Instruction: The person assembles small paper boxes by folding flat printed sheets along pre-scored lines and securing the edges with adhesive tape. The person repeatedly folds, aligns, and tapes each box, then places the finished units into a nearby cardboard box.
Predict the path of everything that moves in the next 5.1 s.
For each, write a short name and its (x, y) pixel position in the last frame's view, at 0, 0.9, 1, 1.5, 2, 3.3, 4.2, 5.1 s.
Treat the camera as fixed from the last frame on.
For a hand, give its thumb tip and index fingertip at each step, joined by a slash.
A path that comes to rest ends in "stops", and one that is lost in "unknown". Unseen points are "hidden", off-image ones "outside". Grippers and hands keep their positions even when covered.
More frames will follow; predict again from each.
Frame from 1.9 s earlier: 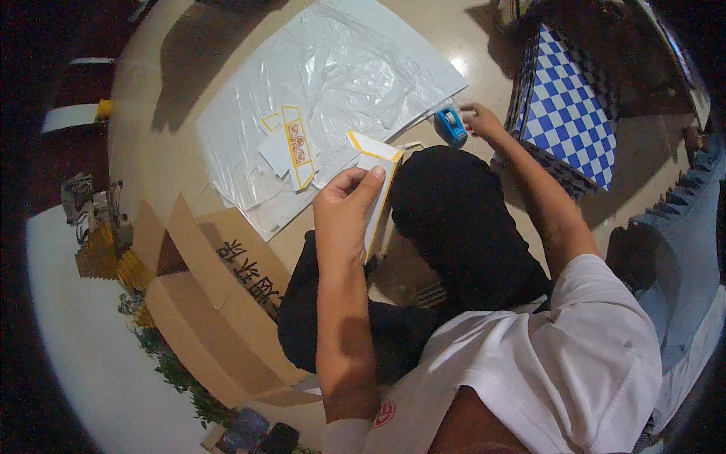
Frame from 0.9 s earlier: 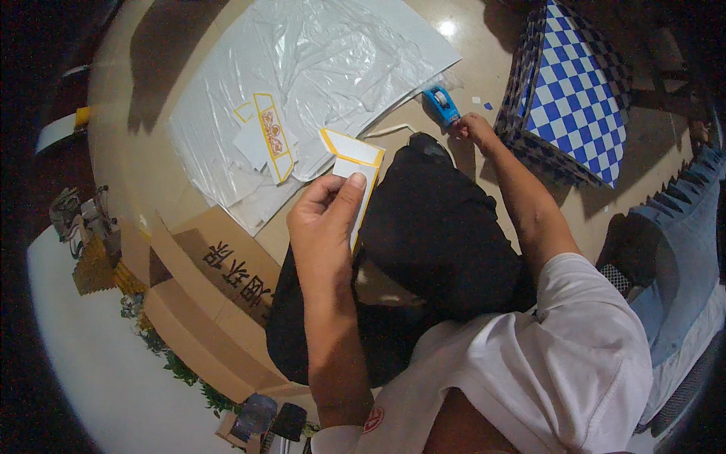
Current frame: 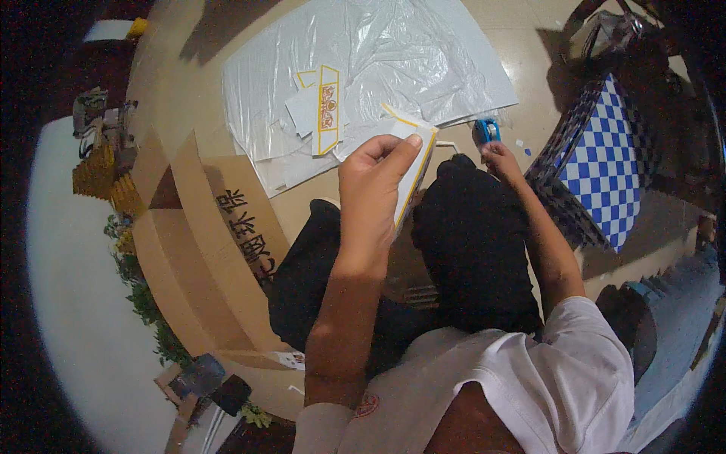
white paper box with yellow trim and printed pattern: (411, 153) (421, 140) (423, 137) (426, 132) (436, 132) (443, 140) (433, 130) (423, 132)
left hand: (417, 137)/(418, 151) (447, 160)/(447, 166) (447, 158)/(448, 165) (450, 158)/(448, 165) (453, 159)/(450, 164) (447, 156)/(448, 157) (453, 155)/(448, 164) (442, 153)/(441, 159)
right hand: (484, 150)/(485, 149) (455, 154)/(461, 128) (456, 149)/(463, 127) (458, 140)/(465, 129) (460, 141)/(466, 124) (459, 131)/(453, 76) (460, 147)/(461, 106) (457, 147)/(460, 125)

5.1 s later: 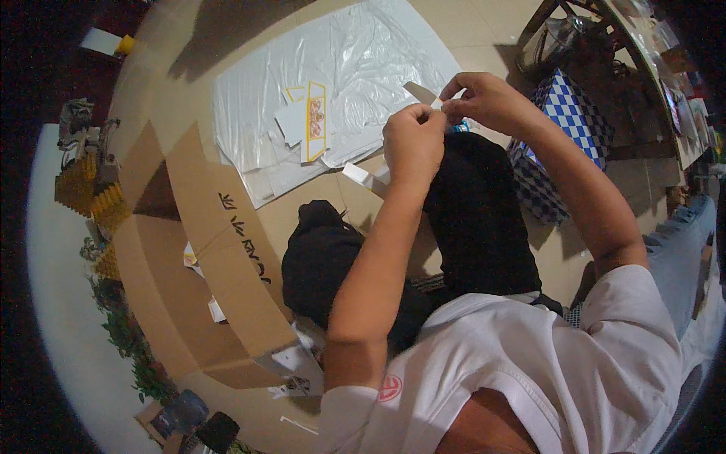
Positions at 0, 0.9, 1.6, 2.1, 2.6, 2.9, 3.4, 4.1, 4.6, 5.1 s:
white paper box with yellow trim and printed pattern: (422, 102) (384, 78) (374, 64) (389, 69) (415, 102) (432, 93) (419, 151) (442, 214) (405, 202) (420, 220)
left hand: (439, 113)/(436, 122) (375, 72)/(391, 85) (346, 69)/(355, 59) (328, 83)/(325, 57) (402, 103)/(379, 68) (360, 142)/(342, 96) (329, 200)/(309, 172) (421, 227)/(400, 210) (352, 252)/(365, 215) (419, 276)/(403, 245)
right hand: (448, 111)/(448, 99) (421, 75)/(419, 67) (435, 31)/(429, 9) (458, 41)/(448, 26) (420, 57)/(405, 36) (505, 8)/outside (508, 157)/(497, 126) (490, 171)/(486, 159) (442, 156)/(443, 124) (442, 179)/(424, 148)

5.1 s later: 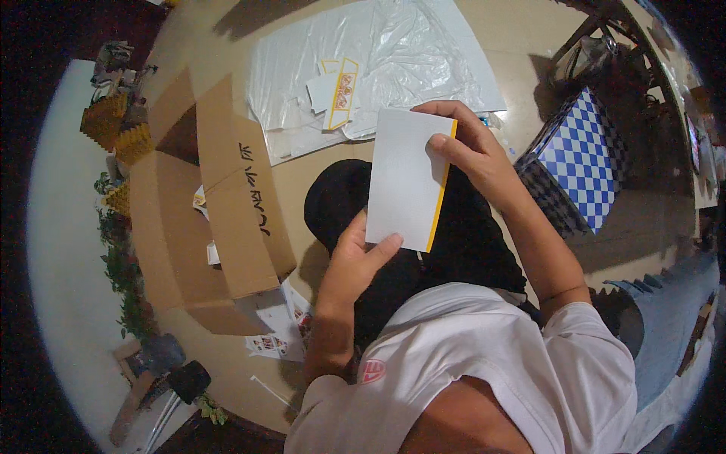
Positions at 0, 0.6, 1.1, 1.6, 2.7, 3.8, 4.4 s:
white paper box with yellow trim and printed pattern: (408, 179) (407, 183) (392, 148) (368, 102) (386, 109) (372, 76) (324, 93)
left hand: (399, 236)/(392, 204) (381, 159)/(382, 151) (368, 140)/(371, 133) (345, 107)/(350, 107) (367, 109)/(369, 115) (385, 99)/(374, 104) (370, 111)/(369, 113)
right hand: (432, 141)/(423, 115) (432, 176)/(425, 128) (431, 142)/(419, 118) (494, 123)/(495, 119) (486, 155)/(484, 159) (398, 82)/(402, 57) (381, 88)/(384, 71)

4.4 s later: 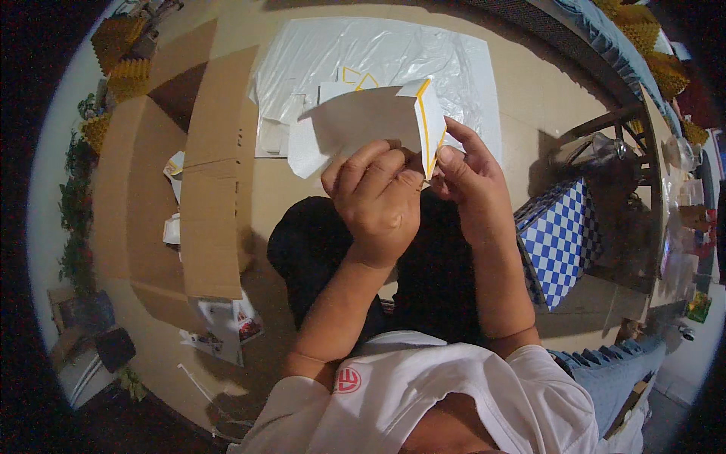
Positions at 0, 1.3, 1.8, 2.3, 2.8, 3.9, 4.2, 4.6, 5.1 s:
white paper box with yellow trim and printed pattern: (374, 125) (409, 131) (371, 135) (380, 122) (386, 129) (397, 140) stops
left hand: (418, 168)/(417, 169) (383, 142)/(380, 152) (301, 107)/(320, 105) (405, 137)/(400, 124) (422, 155)/(407, 140) (422, 164)/(411, 159) (424, 165)/(412, 160) (424, 164)/(404, 149) (419, 162)/(405, 156)
right hand: (441, 151)/(438, 125) (452, 153)/(467, 105) (440, 159)/(429, 123) (442, 136)/(439, 108) (448, 134)/(439, 113) (463, 169)/(465, 161) (471, 208)/(475, 203) (466, 205)/(470, 205) (465, 205)/(465, 207)

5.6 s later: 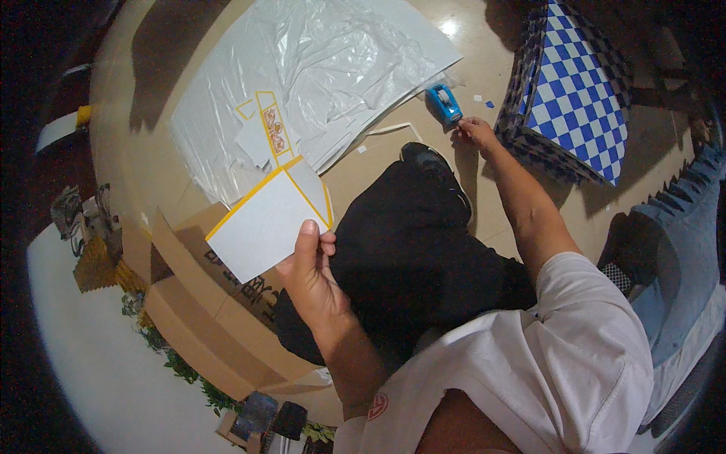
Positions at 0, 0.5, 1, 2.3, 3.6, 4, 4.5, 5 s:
white paper box with yellow trim and printed pattern: (270, 221) (290, 199) (299, 171) (281, 112) (312, 122) (315, 115) (325, 126) (384, 130)
left hand: (306, 221)/(297, 217) (313, 217)/(303, 208) (319, 238)/(297, 223) (265, 327)/(245, 291) (276, 329)/(213, 314) (279, 328)/(210, 319) (239, 304)/(224, 269) (230, 319)/(216, 282)
right hand: (458, 122)/(458, 126) (405, 132)/(403, 127) (317, 230)/(285, 169) (242, 305)/(238, 275) (255, 310)/(256, 302) (255, 307)/(264, 297) (325, 317)/(278, 300) (318, 299)/(325, 279)

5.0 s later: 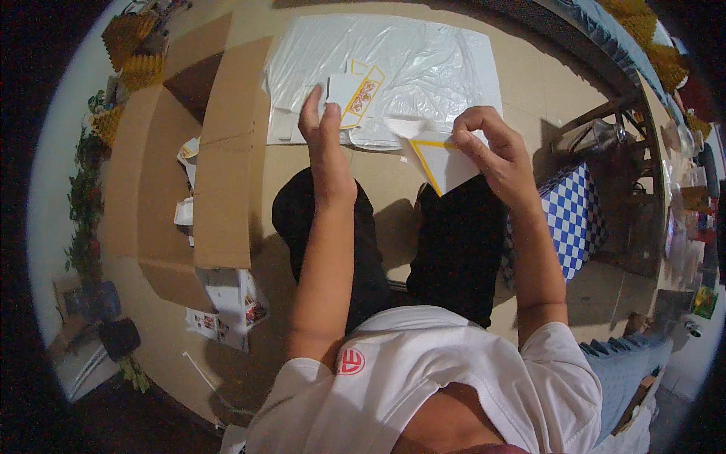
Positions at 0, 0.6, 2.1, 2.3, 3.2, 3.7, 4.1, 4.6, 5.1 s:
white paper box with yellow trim and printed pattern: (437, 157) (430, 157) (437, 124) (431, 115) (189, 172) stops
flat white box sheet with yellow trim and printed pattern: (356, 95) (356, 95) (356, 95) (356, 95) (356, 95) (356, 95) (356, 90) (346, 91) (325, 51)
left hand: (342, 107)/(339, 90) (414, 160)/(410, 143) (407, 145)/(396, 142) (392, 140)/(380, 137) (399, 203)/(401, 184) (327, 181)/(333, 168) (322, 183)/(328, 172) (324, 180)/(332, 169) (340, 109)/(299, 65)
right hand: (458, 138)/(457, 139) (435, 146)/(433, 129) (433, 141)/(436, 136) (428, 136)/(425, 117) (370, 131)/(367, 115) (348, 137)/(341, 112) (350, 136)/(345, 118) (355, 73)/(362, 74) (359, 6)/(362, 24)

